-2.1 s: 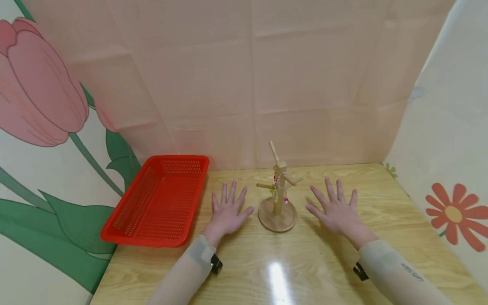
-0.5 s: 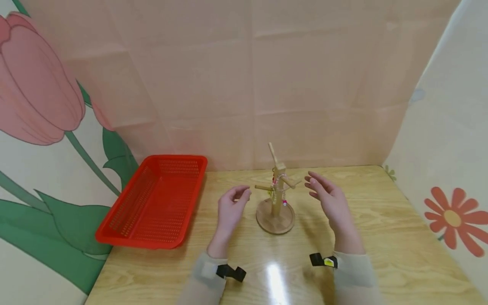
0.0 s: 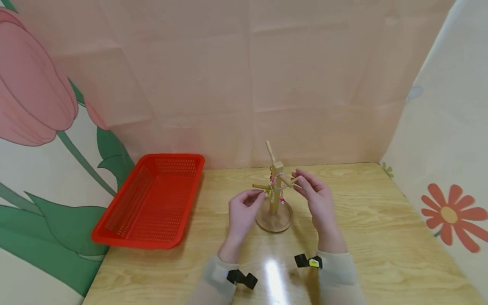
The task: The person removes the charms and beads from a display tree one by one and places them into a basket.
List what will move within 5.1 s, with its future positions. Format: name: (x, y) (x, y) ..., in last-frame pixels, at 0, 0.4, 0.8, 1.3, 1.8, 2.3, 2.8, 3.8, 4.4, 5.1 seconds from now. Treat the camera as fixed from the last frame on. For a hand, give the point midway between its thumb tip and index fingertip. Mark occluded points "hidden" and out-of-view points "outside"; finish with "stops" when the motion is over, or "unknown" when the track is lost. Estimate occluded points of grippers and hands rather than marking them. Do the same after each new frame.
right hand: (307, 173) (307, 177) (307, 178) (307, 182) (303, 186) stops

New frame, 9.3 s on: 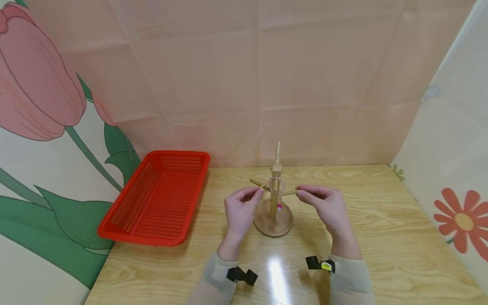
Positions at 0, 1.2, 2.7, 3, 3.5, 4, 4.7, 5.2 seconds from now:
yellow bead bracelet: (264, 188) (259, 188) (252, 186) (251, 186) (248, 185) (244, 184) (232, 189) (218, 194)
left hand: (271, 190) (267, 187) (258, 184) (257, 183) (255, 182) (251, 181) (239, 186) (225, 191)

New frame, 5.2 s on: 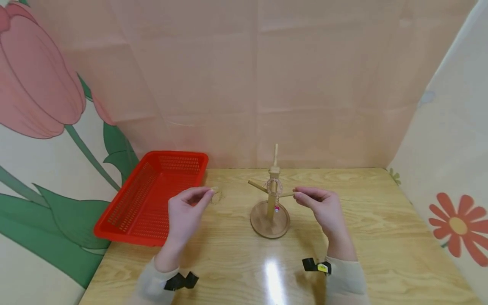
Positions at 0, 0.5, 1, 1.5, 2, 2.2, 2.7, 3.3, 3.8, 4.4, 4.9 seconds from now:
yellow bead bracelet: (215, 195) (195, 195) (186, 193) (181, 190) (175, 186) (173, 184) (173, 181) (176, 189) (178, 198) (175, 197) (176, 194)
left hand: (223, 192) (203, 189) (192, 187) (184, 181) (180, 177) (178, 176) (179, 172) (185, 182) (187, 193) (185, 192) (180, 186)

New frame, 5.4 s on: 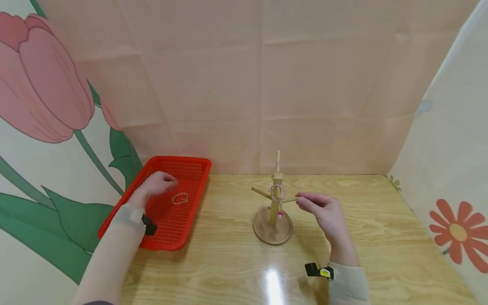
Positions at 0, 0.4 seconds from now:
left hand: (187, 183) (196, 175)

